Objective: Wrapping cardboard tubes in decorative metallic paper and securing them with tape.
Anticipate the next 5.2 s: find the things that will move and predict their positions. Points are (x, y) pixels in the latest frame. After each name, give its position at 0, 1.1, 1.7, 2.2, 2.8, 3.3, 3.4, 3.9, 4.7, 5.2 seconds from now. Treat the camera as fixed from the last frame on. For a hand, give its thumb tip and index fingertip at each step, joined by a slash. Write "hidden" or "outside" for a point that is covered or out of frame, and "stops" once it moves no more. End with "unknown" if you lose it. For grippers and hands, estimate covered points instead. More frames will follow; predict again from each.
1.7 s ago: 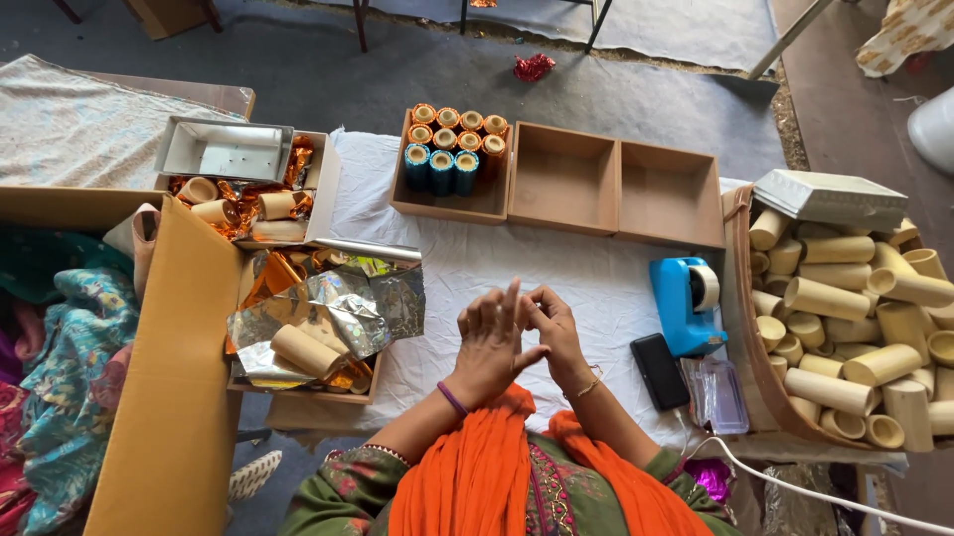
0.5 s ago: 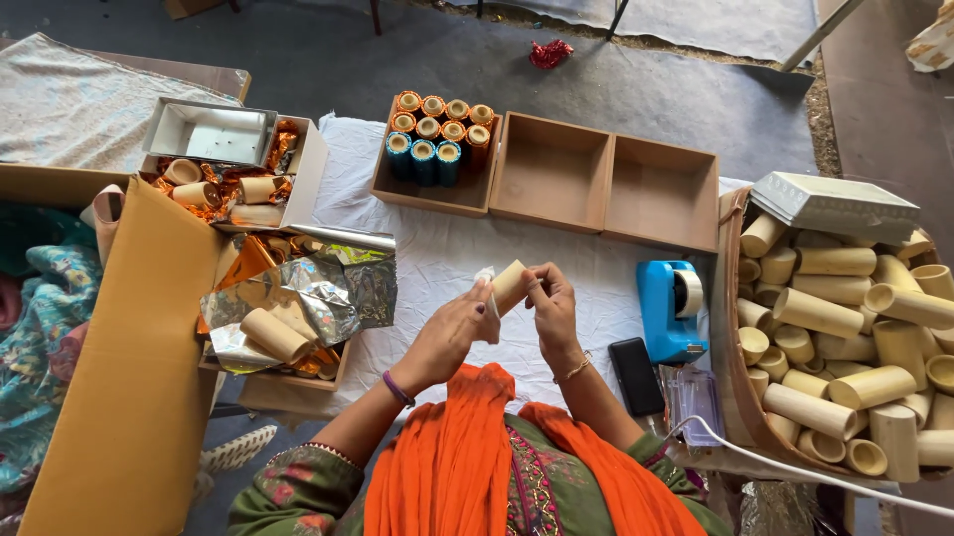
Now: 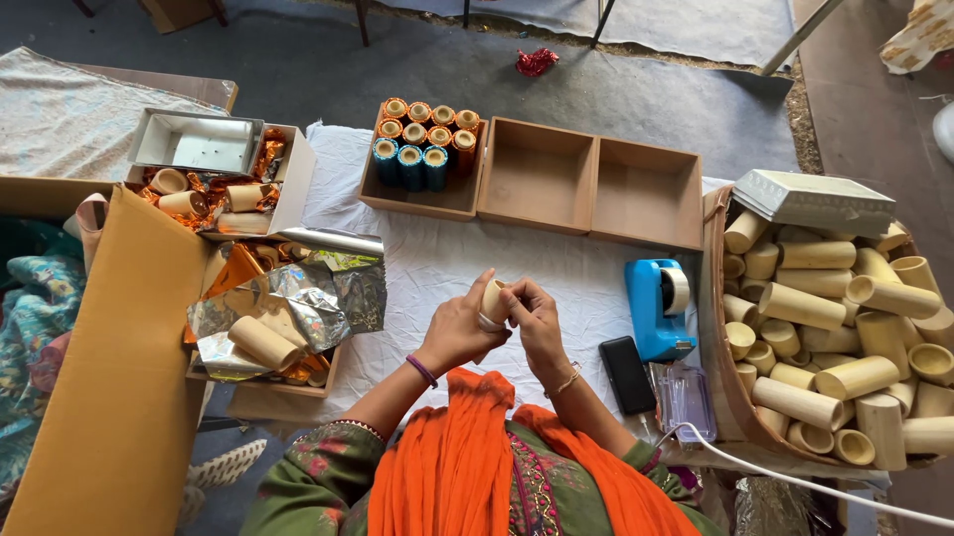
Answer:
plain beige cardboard tube: (495, 301) (499, 308) (472, 276) (586, 255) (577, 284) (538, 291) (526, 286) (495, 296) (484, 300) (481, 308)
small white wiping cloth: (489, 320) (490, 330) (449, 312) (435, 329) (428, 302) (488, 338) (490, 333) (491, 321) (476, 312) (465, 337)
left hand: (506, 335)/(489, 270) (507, 339)/(493, 257) (454, 285)/(447, 264) (443, 304)/(427, 300) (440, 306)/(435, 301) (493, 328)/(484, 320) (504, 336)/(481, 328) (506, 294)/(485, 282) (492, 330)/(488, 293) (478, 340)/(486, 316)
right hand: (506, 292)/(505, 301) (507, 307)/(509, 310) (489, 333)/(491, 326) (532, 310)/(555, 280) (581, 273)/(605, 265) (555, 278)/(555, 281) (545, 276)/(545, 277) (507, 291)/(503, 297) stops

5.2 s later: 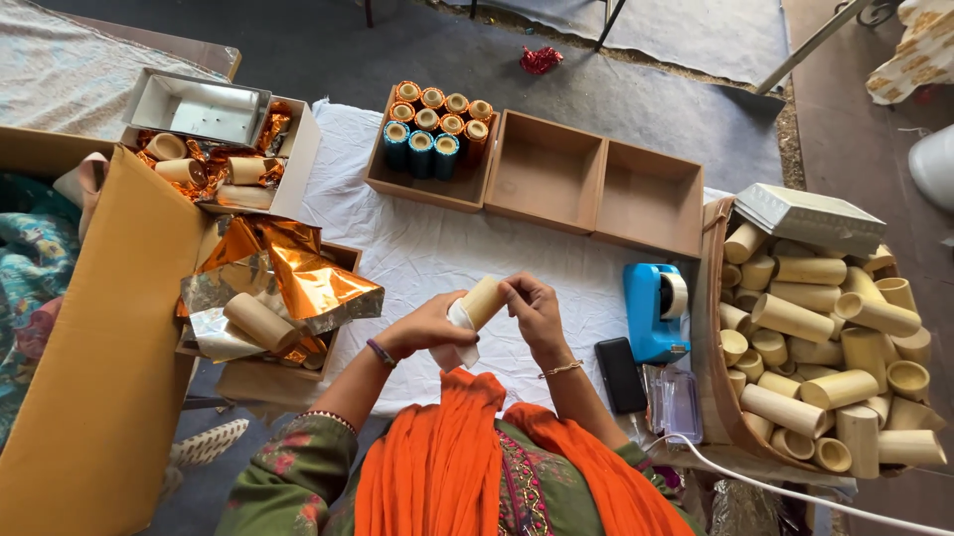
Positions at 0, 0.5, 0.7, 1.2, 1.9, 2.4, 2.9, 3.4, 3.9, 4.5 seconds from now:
plain beige cardboard tube: (480, 304) (479, 303) (466, 307) (499, 288) (498, 286) (521, 298) (503, 287) (492, 288) (495, 286) (490, 299)
small white wiping cloth: (459, 332) (470, 322) (456, 345) (479, 318) (485, 318) (523, 351) (443, 288) (496, 288) (486, 298) (476, 304)
left hand: (473, 336)/(481, 312) (478, 336)/(473, 258) (479, 330)/(492, 260) (479, 321)/(485, 272) (472, 303)/(485, 273) (520, 343)/(526, 298) (451, 271)/(443, 266) (492, 325)/(499, 286) (485, 316)/(473, 272) (489, 321)/(467, 295)
right hand: (500, 286)/(498, 292) (492, 293)/(490, 298) (478, 315)/(479, 319) (521, 268)/(515, 277) (535, 275)/(518, 284) (546, 271)/(529, 278) (530, 284)/(528, 285) (521, 276)/(516, 286) (506, 283)/(504, 294) (495, 295)/(495, 303)

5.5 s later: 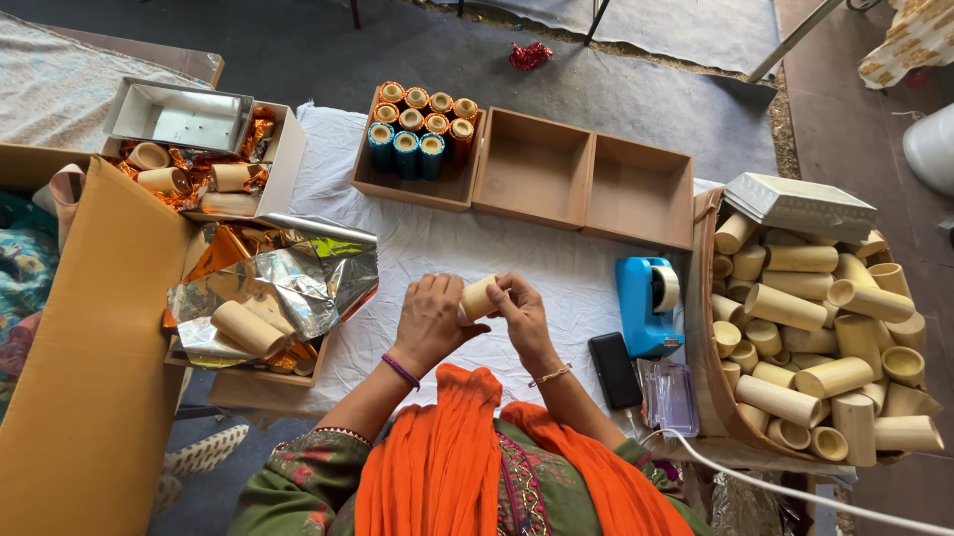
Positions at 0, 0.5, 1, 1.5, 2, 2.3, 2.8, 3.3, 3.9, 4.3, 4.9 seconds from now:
plain beige cardboard tube: (477, 299) (482, 309) (475, 310) (472, 285) (450, 306) (451, 283) (448, 274) (419, 290) (446, 263) (438, 272) (436, 272)
small white wiping cloth: (461, 313) (464, 319) (467, 324) (453, 311) (426, 338) (425, 316) (422, 283) (409, 270) (437, 303) (436, 292) (432, 294)
left hand: (487, 329)/(459, 288) (479, 337)/(470, 278) (473, 331)/(475, 263) (464, 324)/(463, 256) (453, 333)/(480, 259) (461, 307)/(449, 231) (448, 300)/(447, 254) (403, 243)/(404, 231) (448, 276)/(444, 245) stops
right hand: (492, 286)/(491, 298) (500, 291)/(495, 304) (479, 295)/(482, 308) (494, 269)/(492, 278) (466, 316)/(470, 317) (446, 289)/(454, 295) (471, 274)/(483, 255) (427, 327)/(422, 289) (440, 312)/(467, 224) (426, 329)/(458, 237) (424, 331)/(451, 239)

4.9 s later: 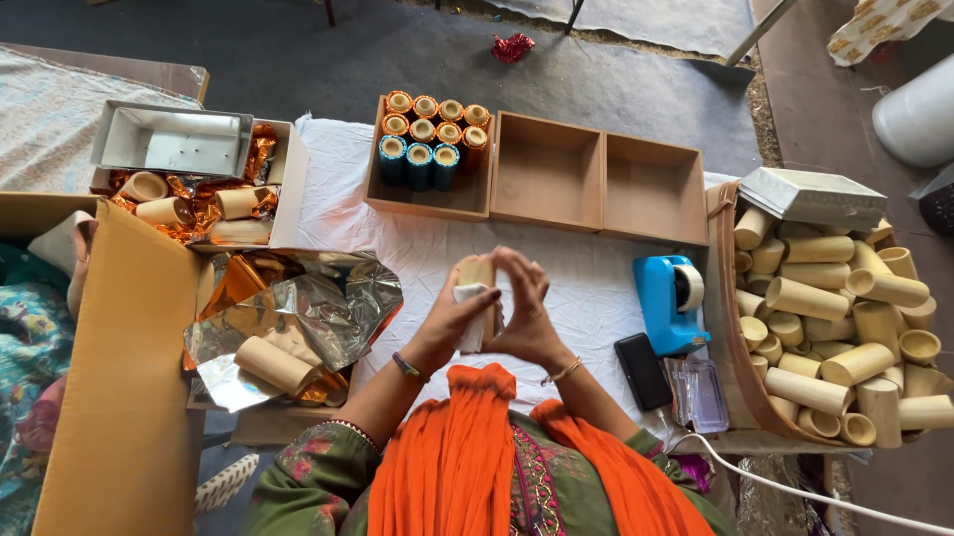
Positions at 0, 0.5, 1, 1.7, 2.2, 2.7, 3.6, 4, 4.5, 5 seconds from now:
plain beige cardboard tube: (477, 290) (466, 345) (481, 286) (478, 297) (467, 324) (481, 293) (464, 336) (477, 285) (462, 288) (472, 324)
small white wiping cloth: (473, 313) (453, 310) (465, 321) (455, 285) (452, 303) (480, 328) (458, 309) (470, 320) (428, 289) (460, 292)
left hand: (488, 292)/(476, 259) (474, 302)/(455, 251) (493, 315)/(476, 268) (481, 285)/(463, 251) (430, 265)/(453, 246) (483, 298)/(465, 270) (466, 279)/(455, 255) (480, 291)/(480, 268) (448, 272)/(436, 242) (471, 275)/(464, 250)
right hand: (469, 350)/(495, 257) (459, 386)/(469, 291) (467, 336)/(506, 259) (475, 337)/(490, 318) (450, 367)/(481, 291) (471, 343)/(507, 263) (456, 369)/(480, 288) (471, 342)/(506, 248) (491, 308)/(520, 254) (473, 355)/(495, 288)

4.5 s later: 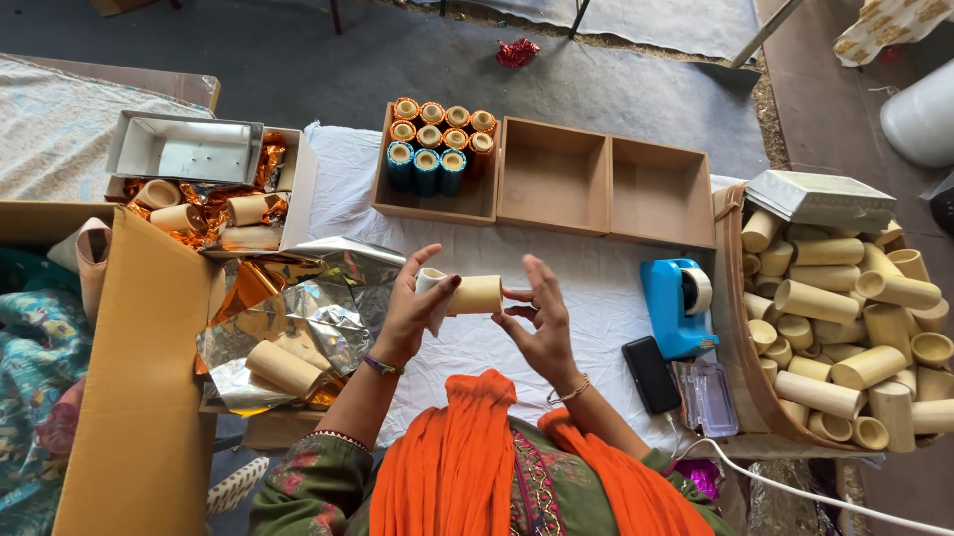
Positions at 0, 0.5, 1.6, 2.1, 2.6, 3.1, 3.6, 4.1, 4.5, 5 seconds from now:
plain beige cardboard tube: (467, 295) (477, 332) (500, 307) (507, 283) (485, 332) (503, 293) (490, 330) (485, 320) (508, 279) (510, 309)
small white wiping cloth: (432, 296) (465, 299) (488, 338) (501, 329) (485, 305) (499, 332) (485, 307) (484, 312) (501, 318) (474, 310)
left hand: (452, 280)/(440, 249) (475, 282)/(468, 257) (472, 315)/(474, 289) (496, 307)/(477, 272) (482, 284)/(477, 258) (491, 309)/(507, 309) (500, 297)/(503, 282) (498, 303)/(496, 293) (514, 311)/(514, 297) (495, 337)/(504, 308)
right hand: (495, 315)/(524, 261) (478, 362)/(499, 295) (492, 358)/(506, 264) (490, 335)/(523, 253) (474, 371)/(490, 283) (494, 344)/(513, 260) (475, 365)/(493, 278) (475, 363)/(495, 277) (497, 336)/(520, 250) (506, 339)/(515, 283)

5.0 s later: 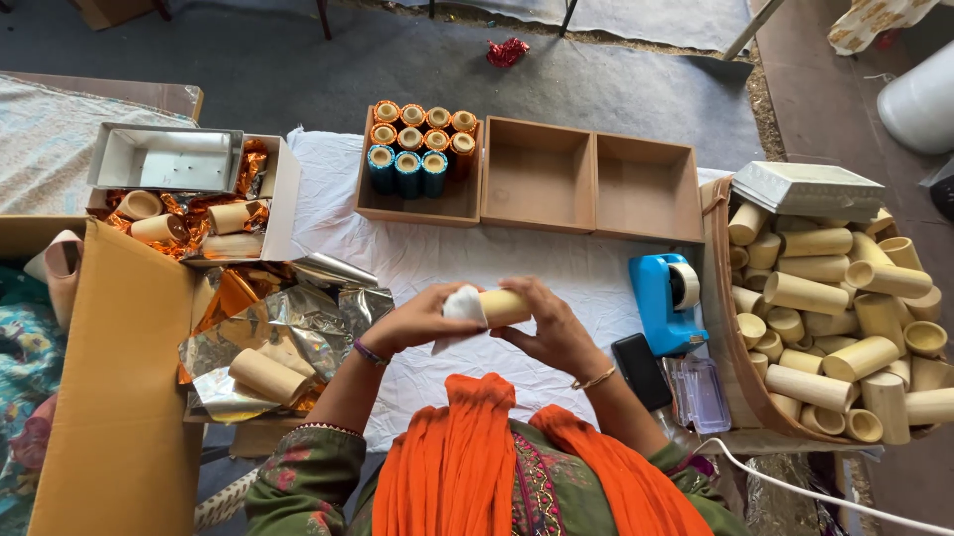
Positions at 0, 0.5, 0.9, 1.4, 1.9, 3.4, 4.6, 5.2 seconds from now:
plain beige cardboard tube: (498, 308) (491, 315) (477, 314) (490, 319) (485, 310) (477, 308) (486, 288) (513, 277)
small white wiping cloth: (462, 310) (457, 318) (446, 286) (459, 296) (454, 286) (449, 278) (465, 296) (498, 283)
left hand: (483, 336)/(493, 307) (481, 320)/(467, 293) (454, 280)/(453, 271) (475, 294)/(471, 279) (468, 285)/(461, 270) (457, 273)/(455, 259) (499, 294)/(499, 290) (494, 304)/(485, 264)
right hand: (493, 338)/(501, 281) (520, 298)/(497, 318) (464, 344)/(476, 302) (481, 347)/(478, 312) (479, 335)/(483, 306) (470, 327)/(479, 297) (486, 315)/(486, 306) (511, 304)/(500, 322)

